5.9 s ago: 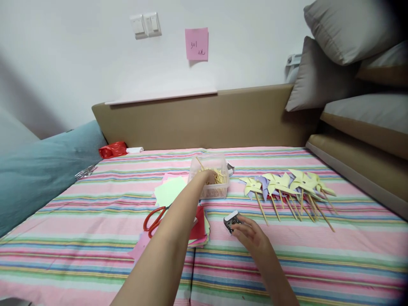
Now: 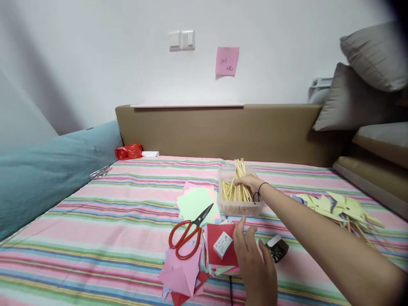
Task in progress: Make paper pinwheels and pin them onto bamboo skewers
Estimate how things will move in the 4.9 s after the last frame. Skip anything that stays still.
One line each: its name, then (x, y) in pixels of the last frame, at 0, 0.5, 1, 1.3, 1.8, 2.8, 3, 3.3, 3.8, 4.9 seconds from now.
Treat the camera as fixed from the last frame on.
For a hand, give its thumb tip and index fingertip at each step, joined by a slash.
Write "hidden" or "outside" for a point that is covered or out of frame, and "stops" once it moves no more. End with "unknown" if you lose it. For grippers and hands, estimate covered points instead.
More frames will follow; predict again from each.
bundle of bamboo skewers: (241, 180) (239, 186) (236, 191) stops
single bamboo skewer: hidden hidden (245, 176) (245, 169) (248, 181) (228, 178) (236, 168) hidden hidden (221, 159)
left hand: (254, 244)/(256, 228) (251, 240)/(253, 225) (248, 238)/(252, 225) (247, 236)/(251, 226) (246, 235)/(249, 224) (247, 236)/(252, 225) (249, 235)/(253, 224) (249, 236)/(247, 220) (248, 235)/(248, 220) (250, 238)/(253, 225)

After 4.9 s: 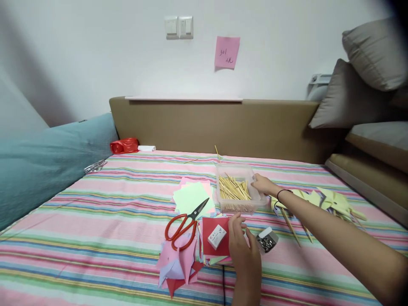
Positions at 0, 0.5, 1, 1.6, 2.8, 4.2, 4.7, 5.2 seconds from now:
left hand: (243, 232)/(246, 219) (243, 230)/(247, 219) (243, 229)/(246, 219) (289, 262)/(292, 252) unknown
right hand: (249, 183)/(252, 182) (249, 184)/(251, 181) (249, 184)/(251, 181) (234, 153)/(235, 153) unknown

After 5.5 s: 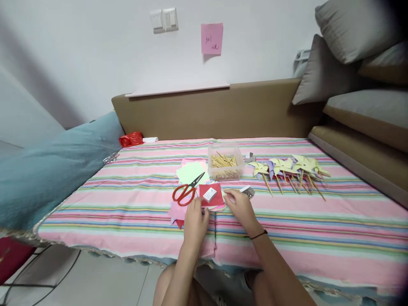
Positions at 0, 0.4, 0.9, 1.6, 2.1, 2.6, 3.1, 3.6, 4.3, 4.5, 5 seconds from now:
small white box: (210, 195) (209, 194) (196, 195) (209, 195) (213, 193) stops
red paper square: (212, 196) (212, 195) (211, 195) (230, 185) (237, 201) (293, 276) outside outside outside outside outside
left hand: (205, 209)/(206, 201) (210, 199)/(205, 192) (194, 198)/(192, 197) (209, 199)/(205, 191) (218, 203)/(214, 194) outside/(273, 290) outside outside outside outside outside
right hand: (225, 196)/(221, 194) (217, 205)/(213, 202) (219, 204)/(216, 205) (233, 187)/(233, 189) (255, 204)/(252, 206) outside outside outside outside outside outside

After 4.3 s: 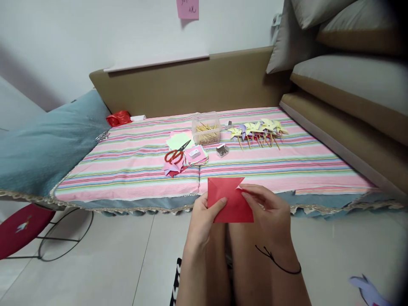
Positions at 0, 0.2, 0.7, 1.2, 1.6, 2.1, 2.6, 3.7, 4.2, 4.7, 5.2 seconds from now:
red paper square: (229, 200) (229, 199) (227, 199) (226, 202) (228, 205) stops
left hand: (228, 197)/(229, 191) (226, 195)/(229, 189) (228, 197)/(228, 191) (226, 199)/(225, 197) (220, 195)/(220, 191) (219, 197)/(221, 192) (219, 196)/(223, 198) (222, 198)/(216, 190) (199, 188)/(219, 196) (226, 200)/(220, 192) (224, 197)/(213, 186)
right hand: (246, 194)/(243, 190) (243, 198)/(237, 194) (239, 199)/(234, 199) (233, 199)/(244, 187) (233, 200)/(245, 188) (233, 200)/(245, 188) (230, 203)/(241, 188) stops

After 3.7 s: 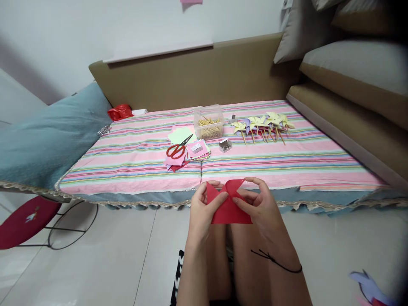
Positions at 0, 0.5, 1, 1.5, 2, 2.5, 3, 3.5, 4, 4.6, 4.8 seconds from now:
red paper square: (229, 202) (228, 205) (230, 204) (229, 202) (228, 201) (227, 205) (229, 204) (229, 205) (228, 206) (227, 195) (225, 190)
left hand: (225, 192)/(219, 184) (201, 182)/(222, 190) (229, 194)/(222, 186) (227, 191)/(215, 180) (217, 187)/(219, 183) (219, 191)/(219, 190) (227, 196)/(226, 188) (235, 206)/(230, 190) (237, 213)/(232, 190) (232, 197)/(227, 183) (228, 185)/(223, 179)
right hand: (234, 196)/(245, 181) (233, 197)/(243, 181) (232, 197)/(242, 181) (231, 196)/(242, 180) (234, 194)/(245, 179) (231, 197)/(241, 179) (232, 197)/(242, 179) (232, 199)/(242, 179) (233, 198)/(243, 179) (229, 188)/(239, 174) (228, 182)/(237, 171)

